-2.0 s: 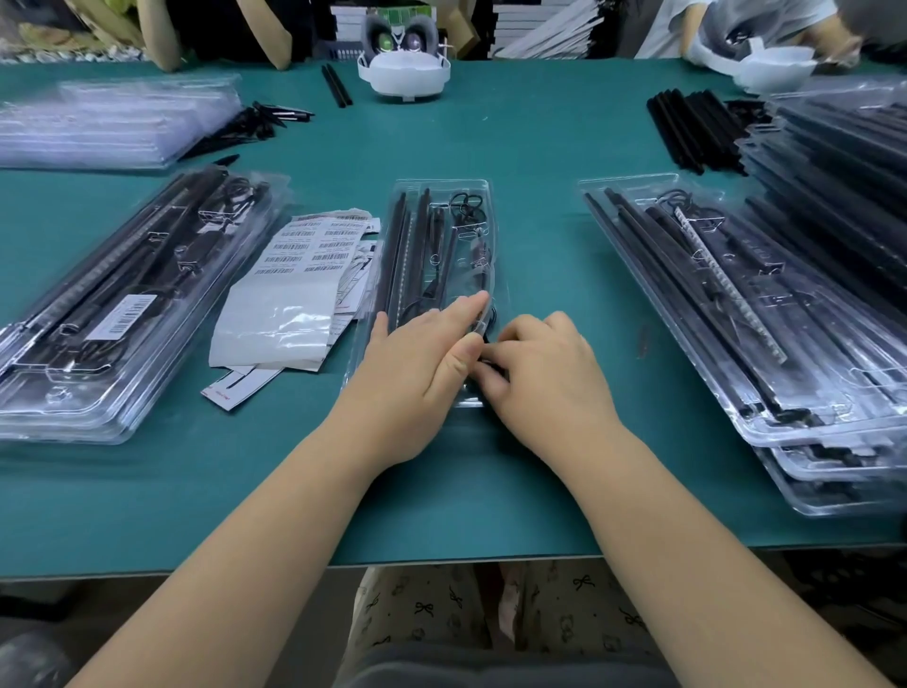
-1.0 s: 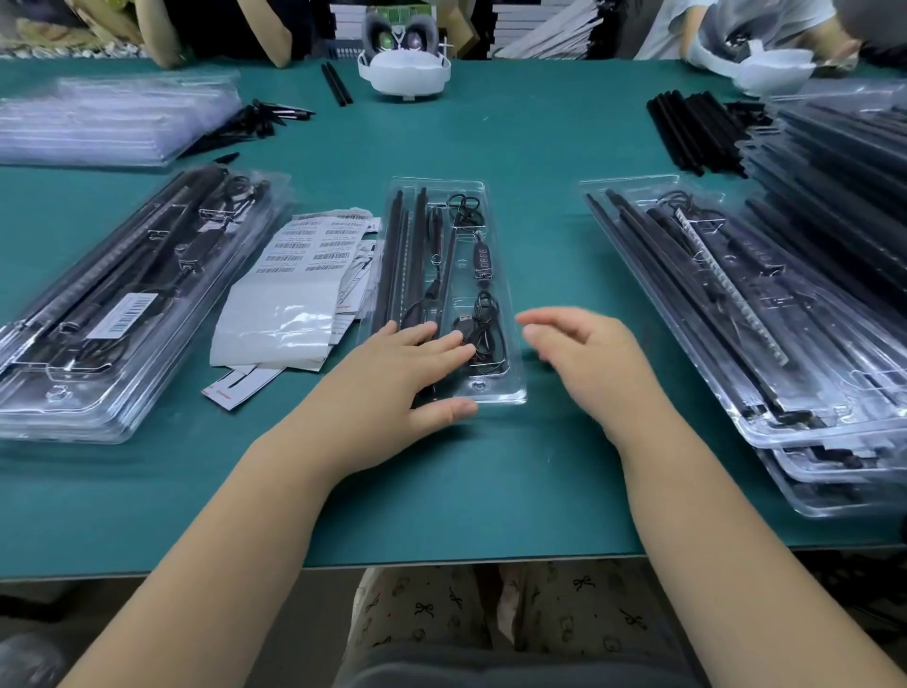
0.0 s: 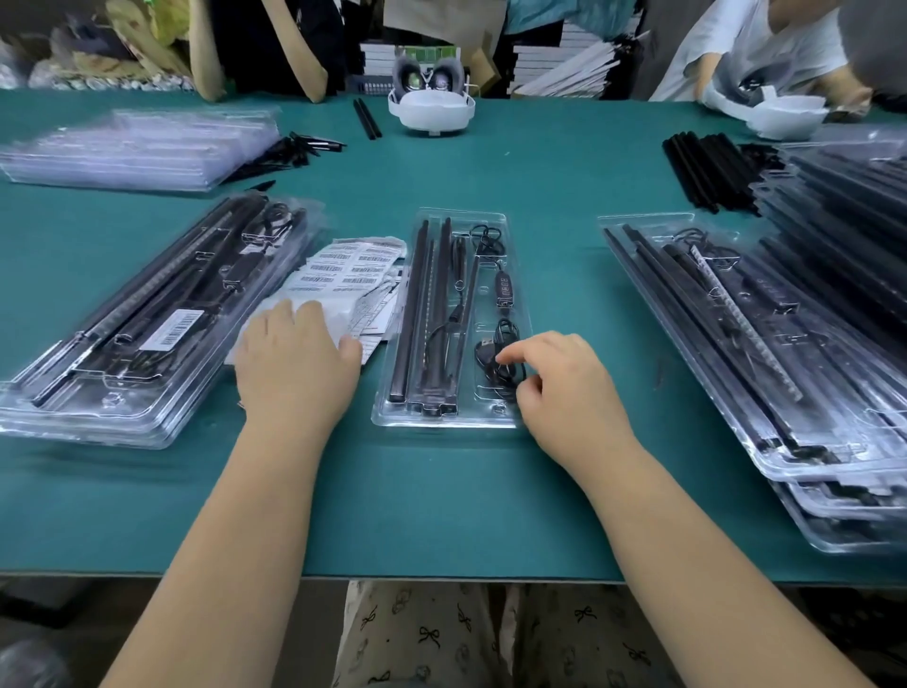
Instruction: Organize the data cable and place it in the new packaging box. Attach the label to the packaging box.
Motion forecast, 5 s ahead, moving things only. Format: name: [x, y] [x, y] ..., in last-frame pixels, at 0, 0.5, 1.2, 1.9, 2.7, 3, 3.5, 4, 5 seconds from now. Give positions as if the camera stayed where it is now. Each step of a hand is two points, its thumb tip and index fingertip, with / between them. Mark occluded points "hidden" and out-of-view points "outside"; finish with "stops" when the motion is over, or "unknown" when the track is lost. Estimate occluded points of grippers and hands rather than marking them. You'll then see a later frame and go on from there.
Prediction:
white product label card: hidden hidden [411, 296] [497, 363] [562, 323] [570, 343] [513, 365] [498, 346] [503, 356]
sheet of barcode stickers: [323, 291] [319, 300] [314, 315] stops
left hand: [341, 332]/[308, 309] [371, 343]/[357, 336] [373, 257]/[365, 278] [462, 296]/[452, 277] [555, 418]/[522, 357] [520, 347]/[506, 358] [498, 329]/[481, 365] [517, 350]/[512, 370] [543, 405]/[508, 326]
right hand: [539, 378]/[501, 356] [537, 374]/[500, 364] [533, 376]/[511, 287] [508, 345]/[493, 341] [563, 330]/[583, 293] [574, 345]/[571, 315] [521, 358]/[531, 338] [508, 350]/[496, 345] [540, 361]/[528, 337]

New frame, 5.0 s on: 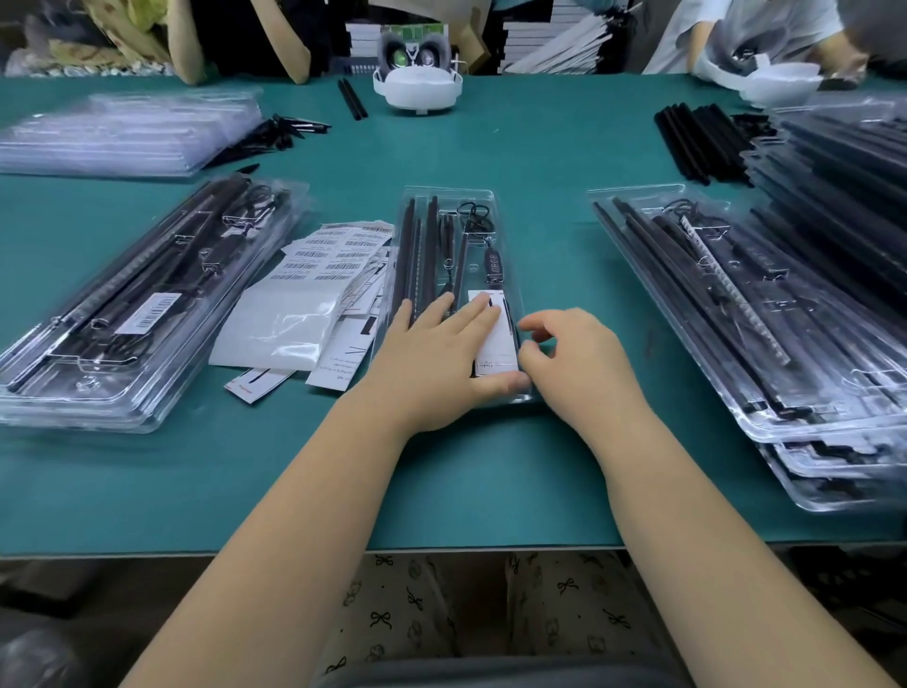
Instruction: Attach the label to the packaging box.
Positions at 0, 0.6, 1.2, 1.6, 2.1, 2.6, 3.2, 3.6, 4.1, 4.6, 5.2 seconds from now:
clear plastic blister package with black rods and cable: [449, 291] [453, 292] [452, 295] [452, 293] [452, 292] [450, 290] [447, 292] [450, 291] [453, 291] [452, 290] [467, 280]
white product label card: [492, 332] [492, 332] [492, 332] [492, 332] [492, 332] [492, 332] [492, 332] [492, 332] [485, 320] [488, 323] [502, 301]
left hand: [530, 376]/[497, 301] [529, 379]/[508, 303] [525, 358]/[489, 354] [524, 379]/[512, 312] [514, 396]/[516, 325] [500, 378]/[493, 384] [513, 364]/[500, 353] [521, 394]/[503, 356] [512, 368]/[507, 379] [508, 376]/[510, 325] [545, 366]/[504, 282]
right hand: [528, 335]/[516, 312] [529, 320]/[545, 343] [518, 302]/[513, 364] [517, 342]/[510, 334] [530, 335]/[523, 332] [543, 347]/[535, 356] [519, 343]/[523, 354] [537, 350]/[526, 358] [493, 351]/[518, 350] [530, 330]/[536, 316] [512, 341]/[532, 383]

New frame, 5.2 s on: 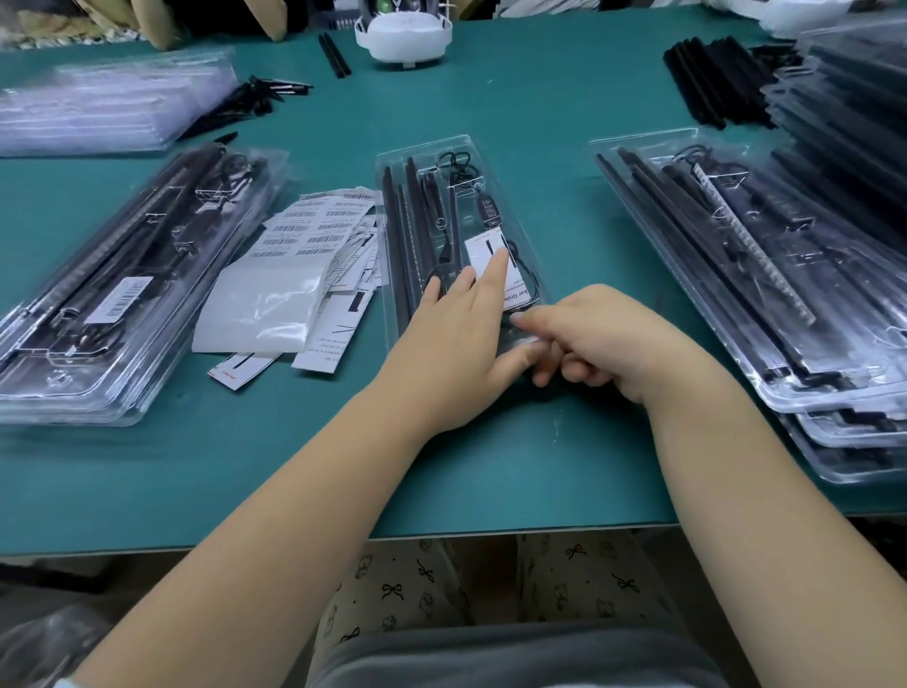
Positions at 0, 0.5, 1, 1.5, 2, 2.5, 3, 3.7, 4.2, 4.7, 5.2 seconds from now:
clear plastic blister package with black rods and cable: [456, 248] [461, 243] [462, 244] [495, 271] [494, 275] [474, 299] [468, 294] [478, 306] [478, 336] [472, 326] [453, 390]
white product label card: [497, 270] [502, 258] [507, 256] [529, 296] [526, 300] [530, 322] [523, 349] [532, 378] [545, 402] [525, 389] [474, 493]
left hand: [545, 339]/[499, 248] [540, 339]/[521, 287] [502, 335]/[514, 265] [511, 333]/[521, 314] [432, 267]/[408, 240] [442, 290]/[456, 301] [440, 294]/[389, 267] [449, 310]/[449, 309] [435, 284]/[436, 297] [452, 290]/[425, 291] [434, 357]/[440, 349]
right hand: [509, 312]/[532, 357] [503, 315]/[534, 335] [516, 296]/[528, 329] [543, 276]/[539, 311] [553, 285]/[569, 312] [553, 311]/[553, 325] [491, 230]/[495, 255] [496, 270]/[506, 267] [486, 276]/[498, 284] [488, 264]/[489, 276] [590, 204]/[565, 228]

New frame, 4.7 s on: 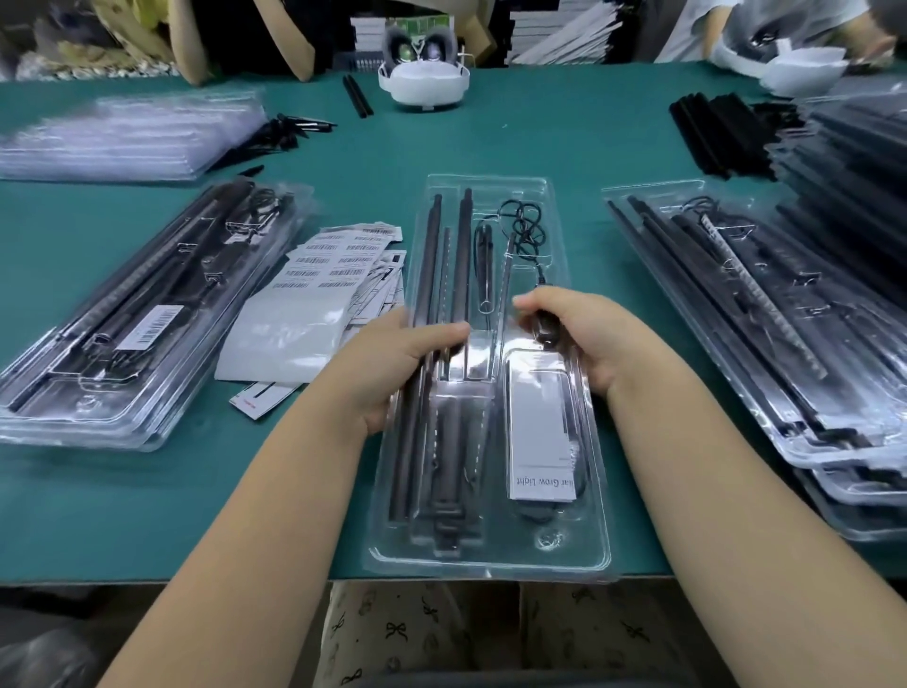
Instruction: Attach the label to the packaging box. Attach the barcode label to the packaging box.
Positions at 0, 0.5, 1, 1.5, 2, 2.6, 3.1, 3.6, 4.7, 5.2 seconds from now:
clear plastic blister package with black rods and cable: [490, 362] [470, 425] [476, 418] [441, 327] [495, 314] [492, 329] [470, 342] [503, 349] [519, 376] [519, 376]
white product label card: [540, 426] [488, 530] [489, 526] [503, 369] [538, 336] hidden hidden [477, 390] [472, 424] [472, 424]
sheet of barcode stickers: [305, 302] [305, 302] [305, 302] [305, 302] [305, 302] [305, 302] [305, 302] [305, 302] [480, 303] [476, 323]
small barcode sticker: hidden hidden hidden hidden hidden hidden hidden hidden [502, 279] [478, 287]
left hand: [475, 329]/[444, 326] [458, 394]/[462, 386] [450, 386]/[469, 379] [406, 300]/[406, 301] [432, 308]/[427, 259] [408, 256]/[500, 268] [432, 323]/[455, 324] [475, 338]/[429, 294] [473, 300]/[476, 276] [468, 313]/[469, 274]
right hand: [507, 303]/[508, 314] [605, 249]/[580, 270] [576, 252]/[578, 262] [481, 332]/[471, 369] [536, 316]/[521, 324] [445, 251]/[494, 285] [490, 286]/[497, 312] [504, 336]/[494, 295] [496, 298]/[480, 298] [494, 283]/[495, 286]

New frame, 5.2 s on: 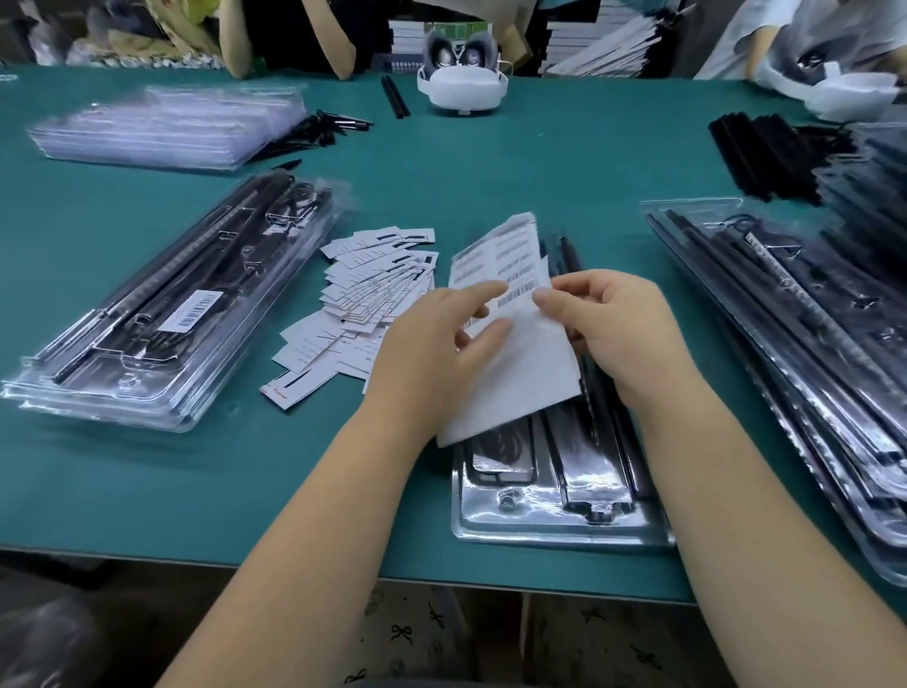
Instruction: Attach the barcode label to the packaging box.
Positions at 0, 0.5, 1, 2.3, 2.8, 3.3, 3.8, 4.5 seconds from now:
sheet of barcode stickers: [507, 329] [491, 351] [483, 357] [477, 368] [432, 329] [369, 329] stops
small barcode sticker: [516, 294] [505, 304] hidden [553, 283] [562, 284] [545, 291] [496, 223] [497, 251]
left hand: [504, 319]/[507, 281] [516, 311]/[514, 287] [472, 288]/[492, 301] [444, 325]/[413, 306] [389, 315]/[407, 253] [500, 274]/[480, 250] [524, 303]/[486, 269] [522, 302]/[489, 284]
right hand: [532, 291]/[534, 294] [519, 317]/[497, 318] [525, 328]/[498, 324] [573, 275]/[565, 279] [579, 273]/[566, 277] [561, 277]/[551, 284] [509, 213]/[515, 236] [519, 234]/[527, 255]

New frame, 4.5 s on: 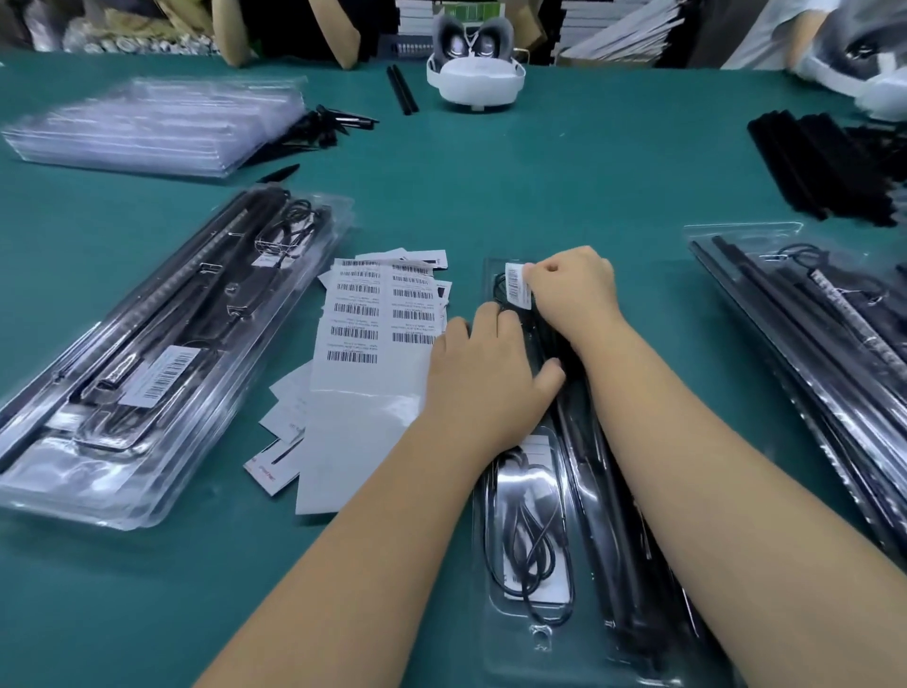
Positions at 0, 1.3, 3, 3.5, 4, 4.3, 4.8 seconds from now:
clear plastic blister package with black rods and cable: [574, 454] [574, 454] [602, 398] [602, 474] [487, 237] [371, 309] [125, 315]
white product label card: [533, 519] [533, 519] [538, 455] [619, 604] [617, 279] [474, 258] [266, 228]
small barcode sticker: [519, 285] [514, 294] [541, 234] [405, 304] [299, 244] [257, 320] [154, 357]
left hand: [549, 353]/[509, 325] [548, 350]/[492, 314] [564, 346]/[503, 309] [322, 235]/[414, 302] [247, 243]/[255, 218] [134, 353]/[166, 311] [90, 476]/[47, 417]
right hand: [544, 265]/[555, 294] [498, 306]/[510, 274] [642, 365]/[613, 346] unknown

